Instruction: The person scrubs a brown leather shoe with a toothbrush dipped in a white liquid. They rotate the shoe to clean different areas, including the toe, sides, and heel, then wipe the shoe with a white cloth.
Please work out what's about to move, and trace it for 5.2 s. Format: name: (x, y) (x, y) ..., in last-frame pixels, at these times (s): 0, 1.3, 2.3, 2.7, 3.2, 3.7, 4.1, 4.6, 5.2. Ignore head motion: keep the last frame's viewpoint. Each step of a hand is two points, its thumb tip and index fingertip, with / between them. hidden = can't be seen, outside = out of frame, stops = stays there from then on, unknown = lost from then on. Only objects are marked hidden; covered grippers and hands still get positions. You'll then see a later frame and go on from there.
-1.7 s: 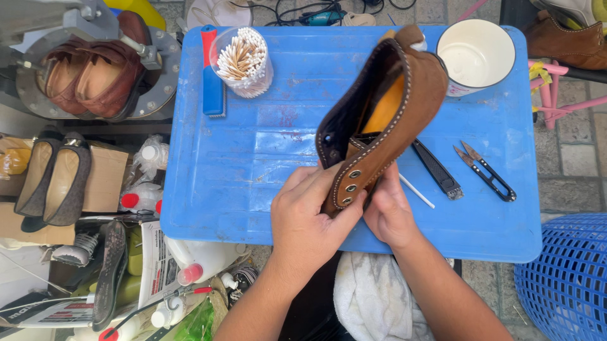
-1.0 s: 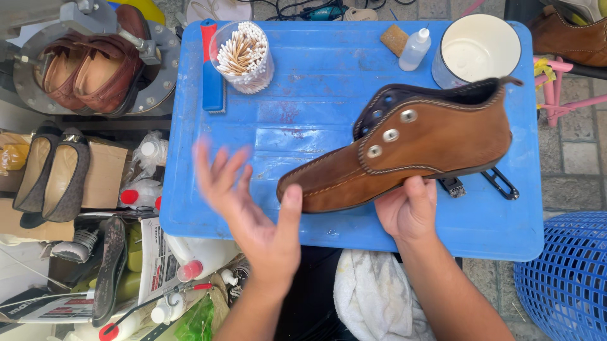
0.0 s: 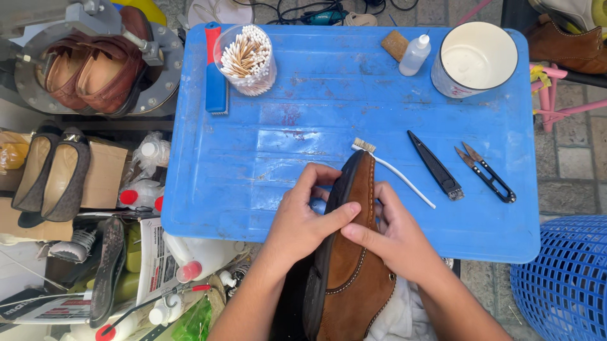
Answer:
brown leather shoe: (349, 256) (314, 181) (326, 180) (328, 178) (353, 151) (356, 151) (348, 133) (344, 132) (354, 124)
left hand: (354, 208)/(338, 176) (320, 232)/(313, 186) (335, 218)/(342, 186) (334, 213)/(338, 180) (347, 203)/(302, 178) (347, 201)/(317, 200) (339, 188)/(309, 189) (337, 187)/(308, 186) (346, 192)/(315, 188)
right hand: (349, 229)/(354, 192) (374, 210)/(354, 152) (357, 199)/(349, 159) (353, 203)/(344, 166) (361, 200)/(366, 146) (358, 207)/(354, 151) (332, 224)/(345, 152) (341, 226)/(352, 147) (341, 223)/(359, 147)

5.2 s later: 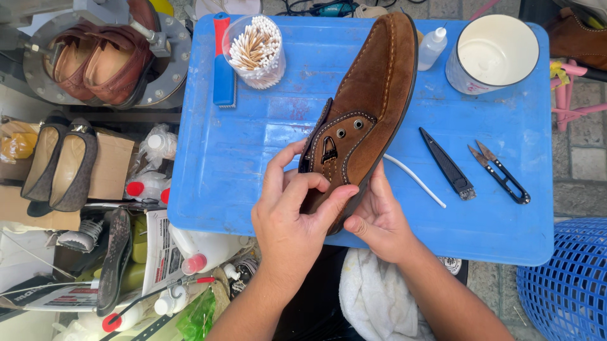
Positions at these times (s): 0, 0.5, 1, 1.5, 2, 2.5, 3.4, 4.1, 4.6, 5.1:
brown leather shoe: (362, 123) (362, 124) (360, 124) (359, 125) (367, 129) (377, 162) (275, 168) (271, 171) stops
white cloth: (377, 299) (377, 299) (377, 299) (377, 299) (377, 299) (377, 299) (377, 299) (351, 303) (388, 314) (187, 321)
left hand: (353, 192)/(321, 187) (353, 195)/(328, 186) (336, 208)/(314, 172) (337, 205)/(306, 176) (334, 218)/(317, 181) (299, 235)/(291, 198) (214, 193)/(209, 184) (286, 329)/(294, 288) (353, 316)/(369, 282) outside/(168, 327)
right hand: (347, 223)/(366, 146) (342, 225)/(369, 147) (362, 203)/(386, 131) (361, 206)/(383, 133) (356, 214)/(385, 142) (389, 190)/(388, 154) (387, 319)/(367, 272) (374, 318)/(353, 304) (424, 338)/(400, 286) (304, 321)/(272, 263)

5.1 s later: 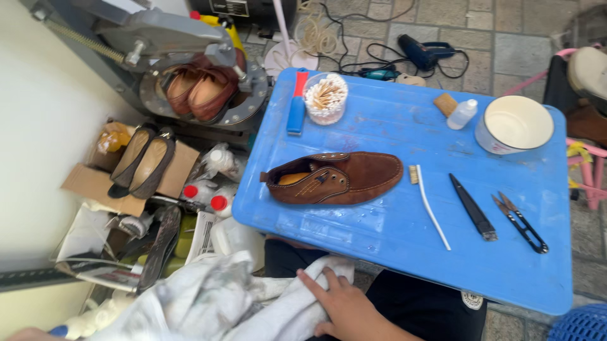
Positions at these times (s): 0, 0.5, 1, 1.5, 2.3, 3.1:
white cloth: (223, 303) (220, 276) hidden hidden hidden hidden
blue plastic table: (408, 180) (408, 180) (408, 180) (390, 169) (416, 156) (413, 155)
left hand: (182, 333)/(201, 309) (211, 319)/(217, 254) (192, 216)/(192, 211) (222, 194)/(230, 191) (250, 166)/(258, 163) (252, 163)/(258, 158)
right hand: (320, 334)/(300, 272) (242, 315)/(223, 280) (534, 249)/(532, 245) (557, 245)/(550, 227) (601, 246)/(603, 221) (596, 231)/(603, 209)

